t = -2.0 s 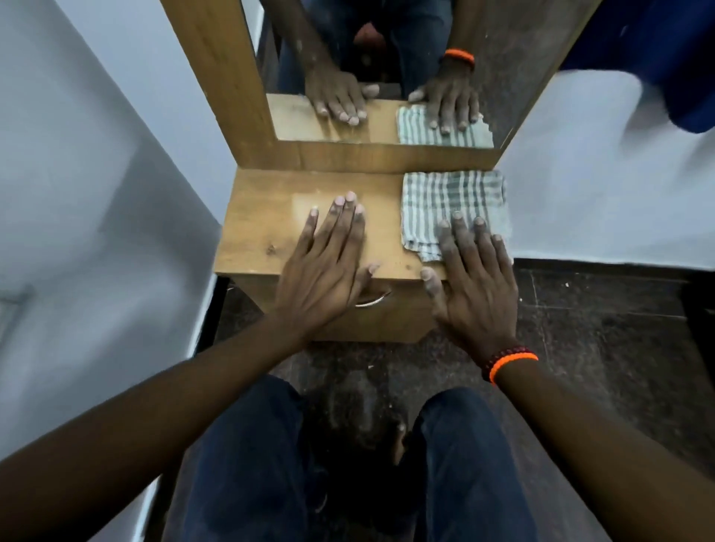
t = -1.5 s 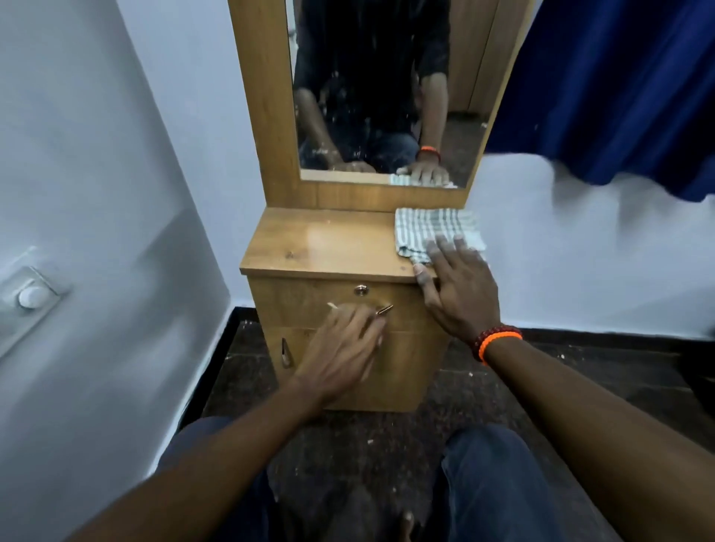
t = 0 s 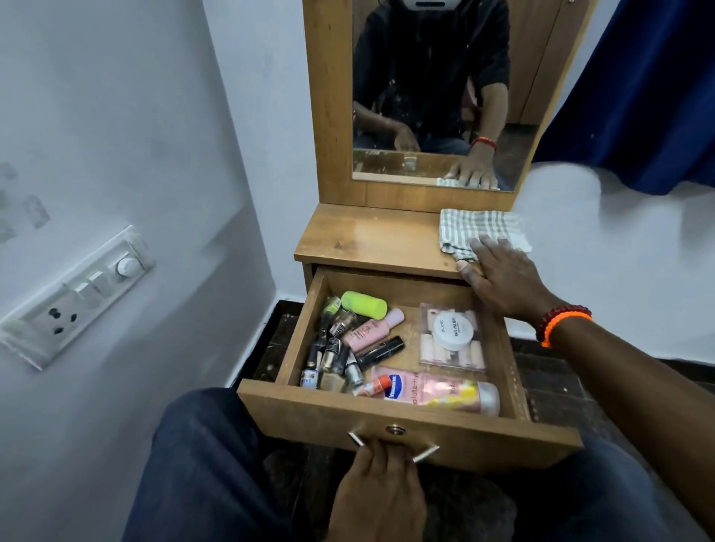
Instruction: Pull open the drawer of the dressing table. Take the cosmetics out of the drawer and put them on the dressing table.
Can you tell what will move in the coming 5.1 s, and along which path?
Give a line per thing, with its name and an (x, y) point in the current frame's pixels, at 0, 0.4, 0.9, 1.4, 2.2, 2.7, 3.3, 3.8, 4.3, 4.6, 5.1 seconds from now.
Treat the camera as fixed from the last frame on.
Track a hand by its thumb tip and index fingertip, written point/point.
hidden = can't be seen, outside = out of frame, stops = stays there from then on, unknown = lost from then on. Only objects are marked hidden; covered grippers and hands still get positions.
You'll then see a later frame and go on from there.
square beige nail polish bottle: (333, 380) (333, 380) (331, 374) (329, 368) (326, 191) (329, 195) (328, 195) (328, 195) (328, 195) (328, 195) hidden
small pink tube with red cap: (373, 387) (373, 387) (368, 389) (366, 353) (346, 185) (345, 185) (348, 190) (348, 190) (348, 190) (348, 190) hidden
green nail polish bottle: (331, 310) (331, 310) (331, 310) (331, 310) (331, 310) (331, 310) hidden hidden hidden (324, 297) (323, 208)
neon green cylindrical bottle: (364, 304) (364, 304) (364, 304) (364, 304) (364, 304) (364, 304) (364, 304) (363, 312) (370, 300) (373, 278) (348, 198)
left hand: (401, 499)/(378, 482) (417, 541)/(392, 532) (355, 358)/(345, 341) (345, 344)/(336, 333) (336, 171)/(323, 165) (338, 177)/(321, 170) (331, 317)/(331, 309) (342, 334)/(343, 317) (322, 299)/(326, 285) (312, 270)/(316, 270) (311, 179)/(321, 184)
right hand: (462, 264)/(472, 241) (459, 265)/(473, 237) (368, 405)/(368, 388) (386, 367)/(386, 361) (346, 196)/(351, 205) (342, 201)/(350, 206) (370, 310)/(381, 304) (366, 326)/(376, 314) (371, 298)/(375, 288) (372, 267)/(380, 254) (344, 183)/(353, 173)

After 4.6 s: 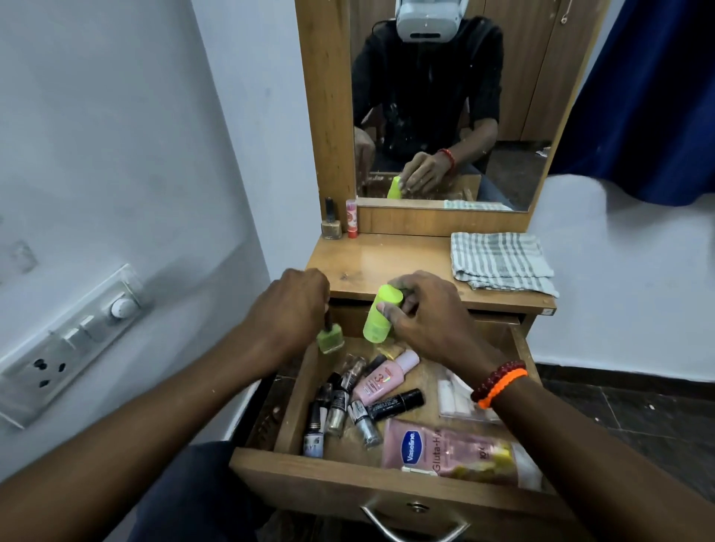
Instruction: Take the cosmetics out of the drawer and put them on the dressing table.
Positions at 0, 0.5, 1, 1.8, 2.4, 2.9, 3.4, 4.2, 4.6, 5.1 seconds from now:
green nail polish bottle: (330, 336) (327, 240) (332, 236) (331, 235) (331, 235) (331, 235) hidden hidden hidden hidden
neon green cylindrical bottle: (382, 314) (351, 227) stops
glitter nail polish bottle with black cap: (353, 370) (353, 370) (353, 370) hidden hidden (326, 287) (328, 245) stops
pink bottle with lilac cap: (383, 379) (383, 379) (383, 379) (383, 379) (392, 381) (373, 302) (346, 231) (348, 231) (344, 230) (342, 226)
left hand: (316, 308)/(321, 307) (312, 210)/(323, 215) (320, 210)/(333, 213) (354, 360)/(352, 357) (365, 370)/(355, 359) (337, 278)/(328, 267) (333, 238)/(322, 216) (332, 243)/(323, 213) (333, 245)/(314, 214) (335, 301)/(331, 287)
right hand: (381, 302)/(388, 287) (347, 214)/(357, 202) (344, 211)/(355, 198) (407, 349)/(400, 345) (420, 375)/(418, 353) (392, 286)/(386, 259) (354, 215)/(343, 198) (358, 208)/(348, 193) (357, 210)/(345, 192) (385, 251)/(378, 235)

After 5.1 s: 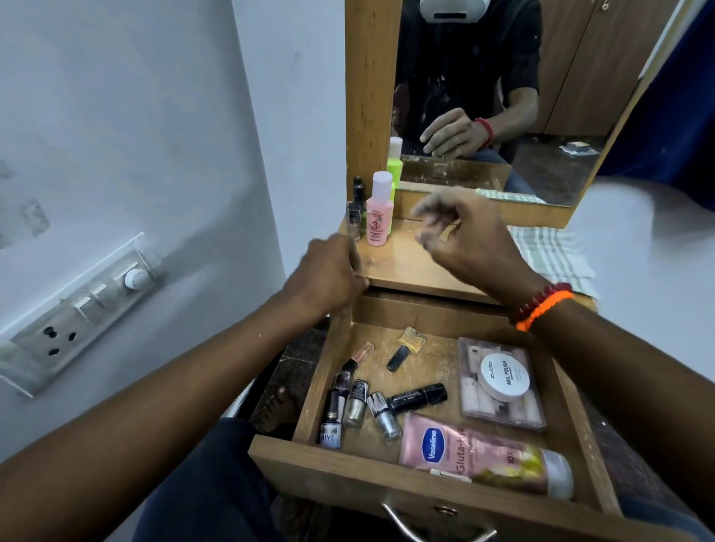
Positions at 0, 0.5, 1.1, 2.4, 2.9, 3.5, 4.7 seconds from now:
lipstick with clear cap: (357, 358) (361, 319) (366, 261) (350, 225) stops
black cosmetic stick: (417, 398) (417, 399) (417, 308) (379, 225) (384, 222) stops
gold nail polish bottle: (356, 403) (356, 403) (356, 403) (356, 403) (356, 403) hidden (353, 251)
silver nail polish bottle: (383, 416) (383, 416) (383, 416) (383, 416) (383, 416) (391, 415) (387, 254)
left hand: (361, 286)/(358, 271) (383, 347)/(377, 340) (373, 272)/(365, 270) (352, 242)/(344, 230) (348, 274)/(338, 274) (378, 393)/(373, 371) (360, 267)/(354, 240)
right hand: (421, 237)/(415, 219) (442, 397)/(420, 387) (418, 309)/(428, 301) (368, 248)/(386, 245) (380, 257)/(399, 243) (394, 436)/(402, 410) (379, 267)/(394, 258)

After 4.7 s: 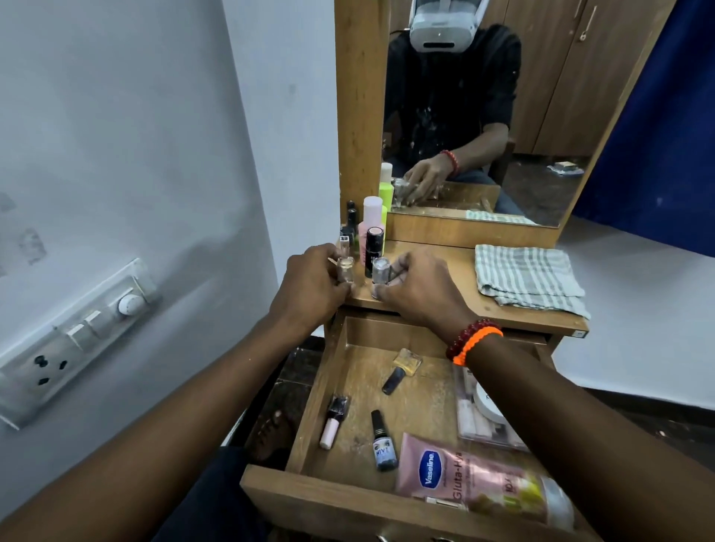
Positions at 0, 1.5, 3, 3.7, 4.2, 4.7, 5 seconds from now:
gold nail polish bottle: (346, 274) (346, 254) stops
silver nail polish bottle: (380, 276) (372, 261) stops
dark nail polish bottle with pale pink cap: (334, 419) (334, 419) (347, 274) (343, 278) (342, 278) (341, 270) (341, 270)
pale blue nail polish bottle with black cap: (383, 445) (383, 445) (381, 285) (368, 281) stops
yellow nail polish bottle with black cap: (403, 368) (403, 368) (403, 368) (403, 368) (403, 368) (395, 382) (387, 378)
left hand: (353, 289)/(348, 263) (345, 402)/(346, 378) (338, 260)/(338, 257) (342, 246)/(336, 248) (340, 253)/(333, 250) (352, 314)/(352, 317) (359, 351)/(368, 355)
right hand: (373, 289)/(387, 280) (371, 355)/(388, 355) (372, 267)/(394, 264) (357, 258)/(379, 258) (357, 267)/(385, 263) (407, 372)/(394, 372) (395, 378)/(379, 373)

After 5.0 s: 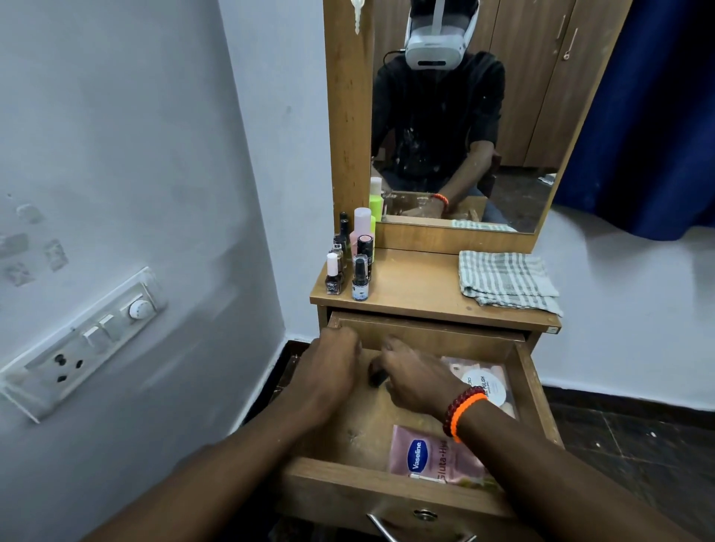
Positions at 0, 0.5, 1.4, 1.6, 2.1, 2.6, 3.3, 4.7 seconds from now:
yellow nail polish bottle with black cap: (379, 375) (381, 341) (379, 251) stops
pink Vaseline tube: (441, 458) (441, 458) (441, 458) (441, 458) (441, 458) (459, 469) (429, 183) (404, 207)
left hand: (351, 349)/(360, 353) (357, 359)/(368, 362) (355, 360)/(370, 367) (356, 358)/(369, 364) (361, 369)/(373, 376) (399, 439)/(396, 421) (430, 128)/(433, 115) (467, 389)/(453, 388)
right hand: (385, 375)/(371, 371) (382, 333)/(377, 332) (384, 241)/(376, 232) (385, 241)/(378, 231) (410, 292)/(405, 283) (495, 481)/(480, 451) (414, 240)/(432, 222) (482, 377)/(490, 376)

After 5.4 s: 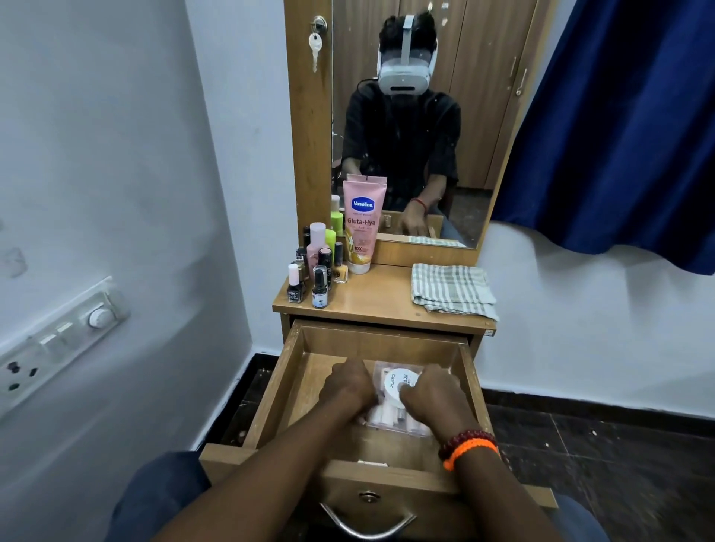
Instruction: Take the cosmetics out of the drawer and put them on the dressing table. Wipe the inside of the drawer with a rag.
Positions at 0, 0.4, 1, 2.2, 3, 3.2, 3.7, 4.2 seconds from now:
green and white checked rag: (452, 289) (452, 289) (452, 289) (452, 289) (479, 285) (499, 298) (474, 405) (459, 390)
clear cosmetics box with round white jar: (398, 397) (394, 394) (393, 292) (391, 291) (378, 290) stops
left hand: (383, 397)/(365, 382) (372, 393)/(359, 382) (360, 294)/(355, 283) (367, 292)/(368, 283) (465, 287)/(459, 291) (490, 300)/(485, 296) (438, 473)/(426, 463) (414, 480)/(405, 473)
right hand: (403, 384)/(418, 380) (397, 386)/(423, 374) (385, 284)/(414, 278) (390, 268)/(412, 272) (476, 284)/(493, 289) (498, 290)/(499, 297) (492, 390)/(489, 399) (470, 400)/(479, 357)

